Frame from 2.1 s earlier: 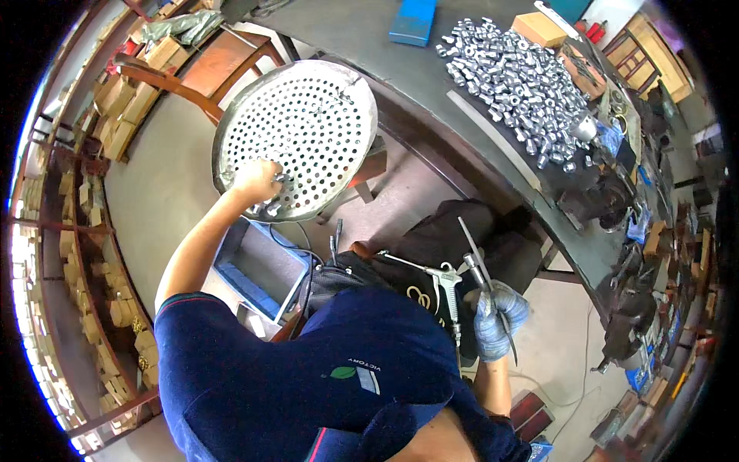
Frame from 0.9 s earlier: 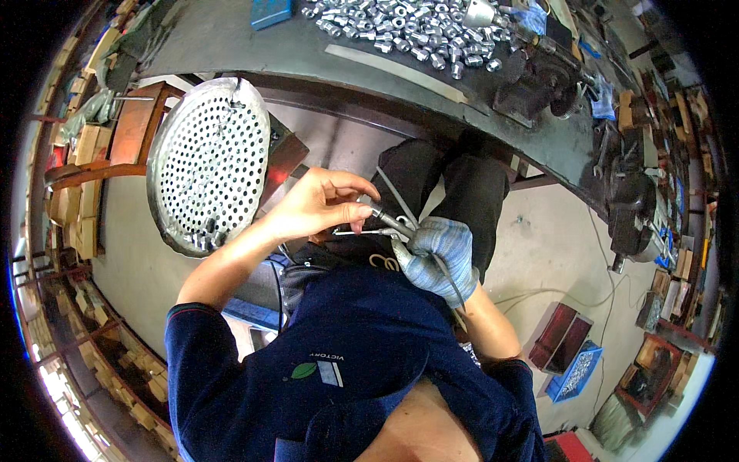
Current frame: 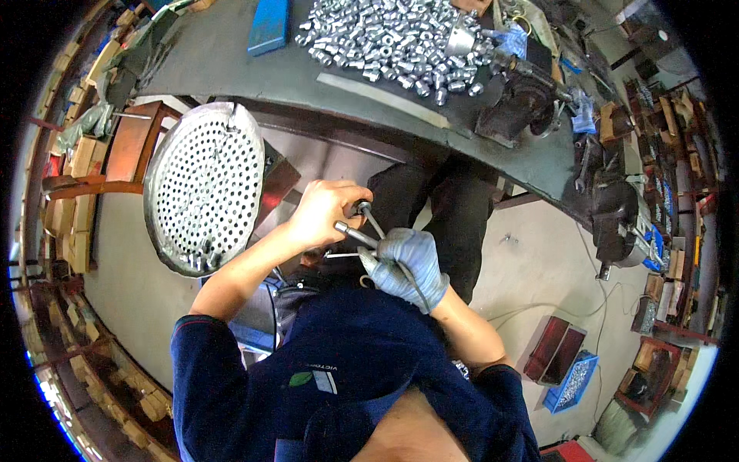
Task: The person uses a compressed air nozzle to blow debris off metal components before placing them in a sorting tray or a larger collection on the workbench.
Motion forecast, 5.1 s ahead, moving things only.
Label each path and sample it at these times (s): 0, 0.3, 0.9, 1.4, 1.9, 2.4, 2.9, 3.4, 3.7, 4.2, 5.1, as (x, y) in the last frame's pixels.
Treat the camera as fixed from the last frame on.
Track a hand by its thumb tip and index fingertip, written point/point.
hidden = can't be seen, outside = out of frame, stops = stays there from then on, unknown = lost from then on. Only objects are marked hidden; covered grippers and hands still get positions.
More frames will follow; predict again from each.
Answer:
thin file and metal deburring tool: (386, 246) (432, 247) (415, 257) (404, 253) (398, 255) (407, 251) (397, 253) (406, 253) (407, 252) (416, 252) (438, 257)
compressed air blow gun: (365, 256) (365, 256) (365, 256) (365, 256) (365, 256) (365, 256) (365, 256) (365, 256) (365, 256) (393, 253) (395, 267)
small metal elbow fitting: (361, 207) (381, 96) hidden hidden hidden hidden hidden hidden hidden hidden hidden
small metal elbow fitting: hidden hidden hidden (189, 256) (249, 212) (352, 225) (356, 226) (362, 225) (367, 228) (342, 236) (370, 257)
left hand: (359, 213)/(367, 197) (386, 107)/(386, 94) (204, 166)/(209, 152) (188, 266)/(191, 252) (248, 222)/(253, 204) (342, 199)/(360, 223) (358, 225)/(364, 226) (368, 233)/(375, 227) (369, 232)/(375, 226) (348, 241)/(347, 235) (379, 259)/(377, 259)
right hand: (365, 256)/(387, 266) (416, 259)/(432, 274) (410, 267)/(411, 276) (401, 265)/(409, 275) (387, 269)/(405, 277) (385, 267)/(415, 278) (370, 266)/(397, 275) (400, 241)/(401, 272) (386, 261)/(408, 276) (398, 248)/(410, 252) (427, 257)/(430, 266)

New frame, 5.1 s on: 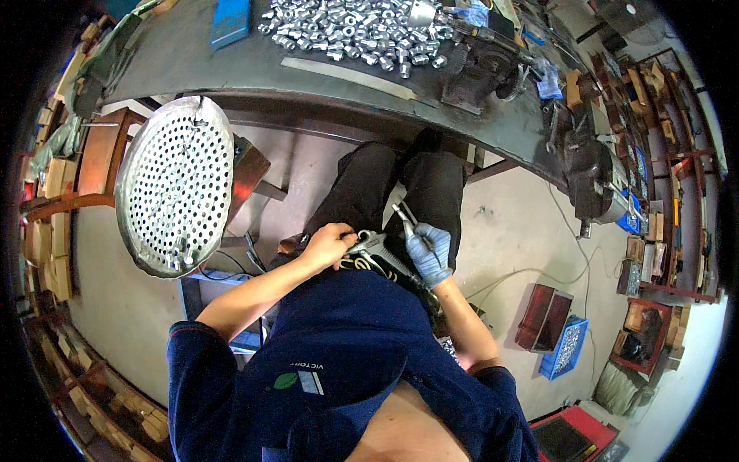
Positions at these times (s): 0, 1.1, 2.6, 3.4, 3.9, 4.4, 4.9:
thin file and metal deburring tool: (416, 229) (399, 266) (398, 261) (385, 212) (409, 206) (407, 209) (421, 231)
compressed air blow gun: (374, 245) (371, 278) (369, 276) (372, 228) stops
small metal elbow fitting: (348, 237) (307, 218) (301, 223) (349, 148) (369, 186) (365, 178) (343, 165)
left hand: (356, 237)/(355, 238) (310, 205)/(313, 215) (306, 209)/(306, 220) (333, 135)/(354, 142) (368, 178)/(373, 184) (373, 187)/(377, 183) (349, 168)/(351, 152)
right hand: (405, 230)/(409, 239) (385, 279)/(398, 285) (386, 269)/(400, 277) (384, 194)/(376, 227) (392, 212)/(408, 228) (394, 211)/(401, 231) (411, 249)/(425, 259)

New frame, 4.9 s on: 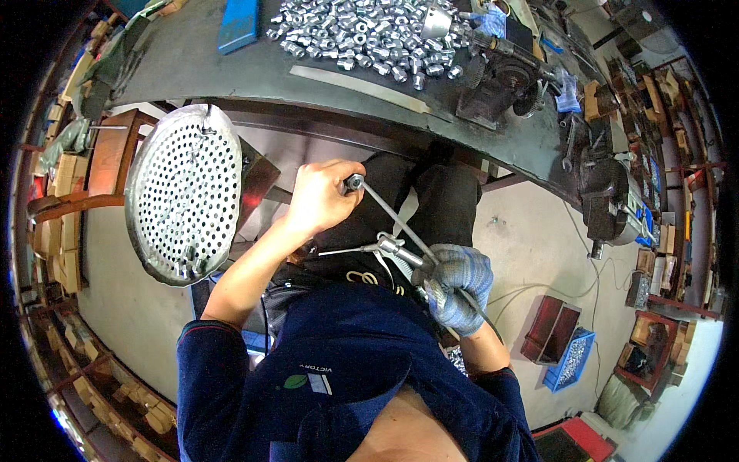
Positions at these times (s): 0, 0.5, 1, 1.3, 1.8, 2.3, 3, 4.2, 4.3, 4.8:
thin file and metal deburring tool: (428, 260) (388, 239) (380, 243) (378, 243) (380, 259) (371, 251) (409, 259) (391, 258) (394, 260) (390, 255)
small metal elbow fitting: (352, 182) (335, 190) (318, 186) (321, 187) (308, 178) (325, 187) (362, 90) hidden hidden hidden
small metal elbow fitting: hidden hidden hidden hidden hidden hidden hidden (188, 245) (192, 244) (241, 209)
left hand: (359, 186)/(361, 170) (341, 198)/(344, 183) (320, 190)/(323, 179) (325, 191)/(328, 179) (314, 187)/(316, 175) (331, 195)/(334, 181) (374, 101)/(369, 92) (195, 255)/(189, 243) (192, 254)/(189, 246) (221, 205)/(239, 200)
right hand: (417, 278)/(431, 288) (370, 249)/(388, 260) (364, 252)/(390, 265) (359, 254)/(384, 264) (354, 283)/(389, 288) (345, 269)/(376, 276) (401, 271)/(411, 281) (398, 276)/(409, 282) (399, 277)/(409, 284) (380, 270)/(402, 278)

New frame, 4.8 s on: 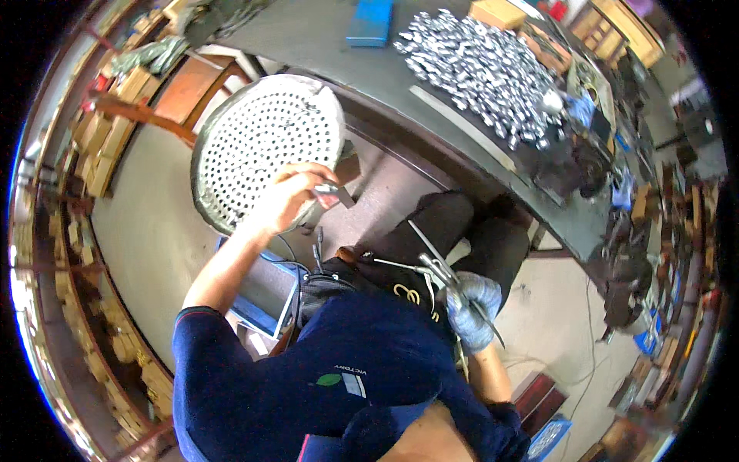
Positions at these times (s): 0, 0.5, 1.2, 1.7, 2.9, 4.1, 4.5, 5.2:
thin file and metal deburring tool: (453, 280) (459, 269) (461, 267) (456, 278) (455, 273) stops
small metal elbow fitting: (333, 192) (416, 231) (417, 214) (409, 212) hidden hidden hidden hidden
small metal elbow fitting: hidden hidden hidden hidden hidden (393, 236) (406, 235) (414, 228)
left hand: (316, 180)/(333, 183) (422, 212)/(421, 231) (422, 229)/(426, 211) (406, 219)/(417, 206) (289, 125)/(296, 109) (387, 218)/(397, 220) (407, 220)/(410, 235) (417, 240)/(422, 222)
right hand: (440, 290)/(455, 303) (437, 275)/(459, 289) (448, 273)/(459, 290) (432, 286)/(453, 301) (446, 288)/(451, 298) (429, 287)/(455, 300) (429, 279)/(451, 293) (438, 276)/(457, 292)

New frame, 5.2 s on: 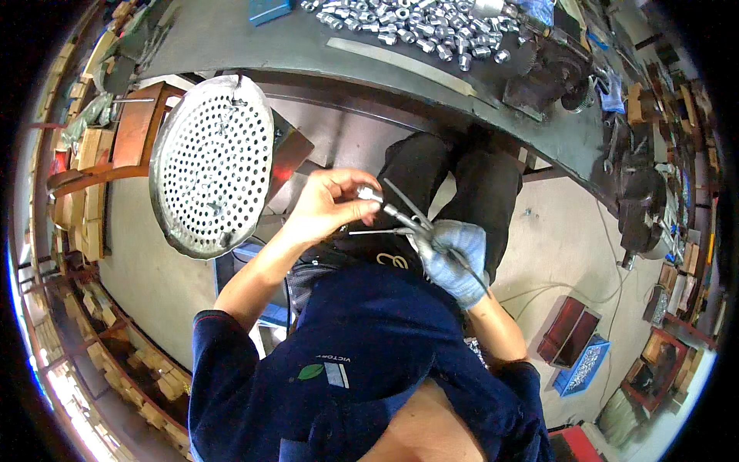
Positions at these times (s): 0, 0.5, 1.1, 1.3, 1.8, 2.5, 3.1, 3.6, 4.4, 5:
thin file and metal deburring tool: (427, 232) (417, 253) (455, 228) (449, 231) (428, 233) (421, 240) (426, 232) (420, 231) (429, 224) (409, 242)
small metal elbow fitting: (369, 194) (353, 187) (404, 58) hidden hidden hidden hidden hidden hidden hidden
small metal elbow fitting: hidden hidden hidden hidden hidden (283, 184) (347, 196) (368, 210) (375, 182) (350, 180)
left hand: (376, 207)/(378, 185) (354, 195)/(362, 176) (410, 69)/(410, 52) outside (202, 202)/(202, 182) (267, 185)/(279, 166) (332, 180)/(359, 193) (371, 196)/(377, 203) (374, 190)/(381, 174) (354, 189)/(358, 171)
right hand: (410, 241)/(436, 255) (400, 269)/(424, 276) (438, 242)/(451, 253) (439, 239)/(448, 254) (422, 243)/(432, 254) (406, 253)/(430, 264) (398, 250)/(433, 260) (396, 251)/(425, 257) (411, 229)/(432, 247) (383, 255)/(413, 267)

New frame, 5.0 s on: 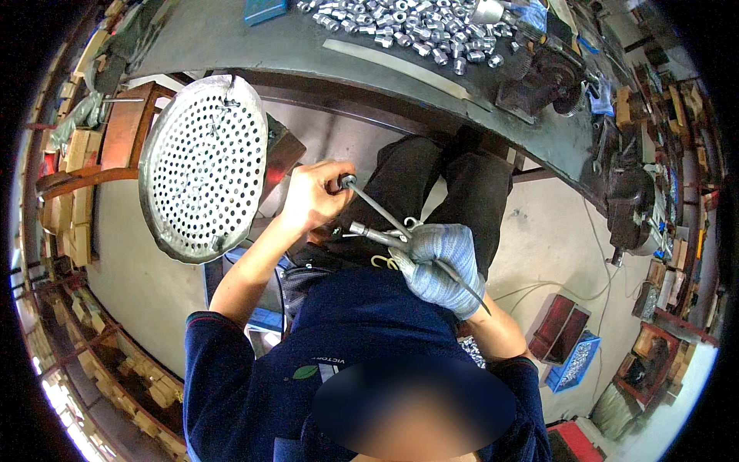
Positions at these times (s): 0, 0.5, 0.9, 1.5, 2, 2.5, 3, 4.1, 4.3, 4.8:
thin file and metal deburring tool: (409, 243) (401, 233) (386, 223) (432, 217) (420, 220) (429, 218) (451, 209) (430, 217) (430, 217) (432, 222)
small metal elbow fitting: (345, 181) (333, 173) (347, 184) (352, 170) (378, 187) (375, 110) hidden hidden hidden hidden
small metal elbow fitting: hidden hidden hidden hidden hidden hidden hidden (208, 247) (208, 247) (198, 223)
left hand: (349, 191)/(353, 173) (336, 182)/(339, 165) (352, 194)/(355, 176) (345, 157)/(360, 161) (379, 184)/(384, 185) (382, 105)/(381, 102) (402, 41)/(408, 32) (303, 191)/(315, 178) (211, 231)/(204, 217) (215, 223)/(210, 212)
right hand: (383, 256)/(413, 268) (371, 250)/(408, 259) (362, 236)/(386, 242) (418, 221)/(435, 240) (396, 229)/(417, 240) (425, 222)/(423, 238) (435, 210)/(445, 231) (438, 224)/(429, 239) (437, 220)/(431, 241) (429, 225)/(433, 245)

